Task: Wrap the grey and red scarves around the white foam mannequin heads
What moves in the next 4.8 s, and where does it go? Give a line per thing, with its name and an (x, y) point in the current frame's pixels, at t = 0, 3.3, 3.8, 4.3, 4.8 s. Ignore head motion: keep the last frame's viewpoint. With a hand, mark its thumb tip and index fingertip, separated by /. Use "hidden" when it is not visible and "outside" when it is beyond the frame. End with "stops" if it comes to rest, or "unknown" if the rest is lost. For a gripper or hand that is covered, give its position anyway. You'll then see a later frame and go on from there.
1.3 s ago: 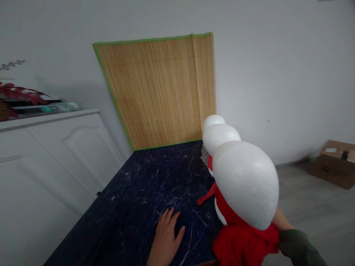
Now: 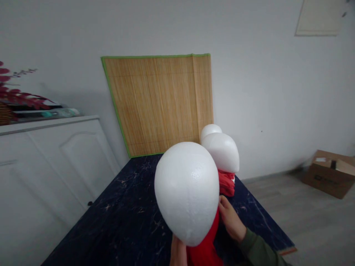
white foam mannequin head: (187, 194) (126, 158) stops
deep red scarf: (206, 248) hidden outside (139, 212) (149, 210)

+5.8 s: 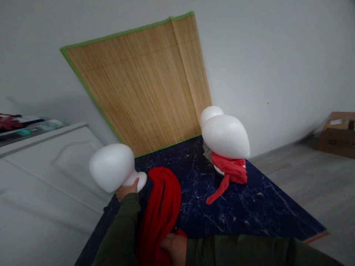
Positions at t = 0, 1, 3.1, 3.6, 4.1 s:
white foam mannequin head: (226, 138) (226, 138) hidden (152, 192) (93, 202)
deep red scarf: (160, 211) (157, 209) outside stops
coral red scarf: (229, 169) (229, 169) (159, 171) (187, 189) (176, 188)
left hand: (139, 178)/(121, 188) (162, 171)/(159, 167) (151, 156)/(144, 147) (159, 218)/(159, 203) (106, 227)/(93, 235)
right hand: outside/(158, 253) outside/(160, 239) unknown

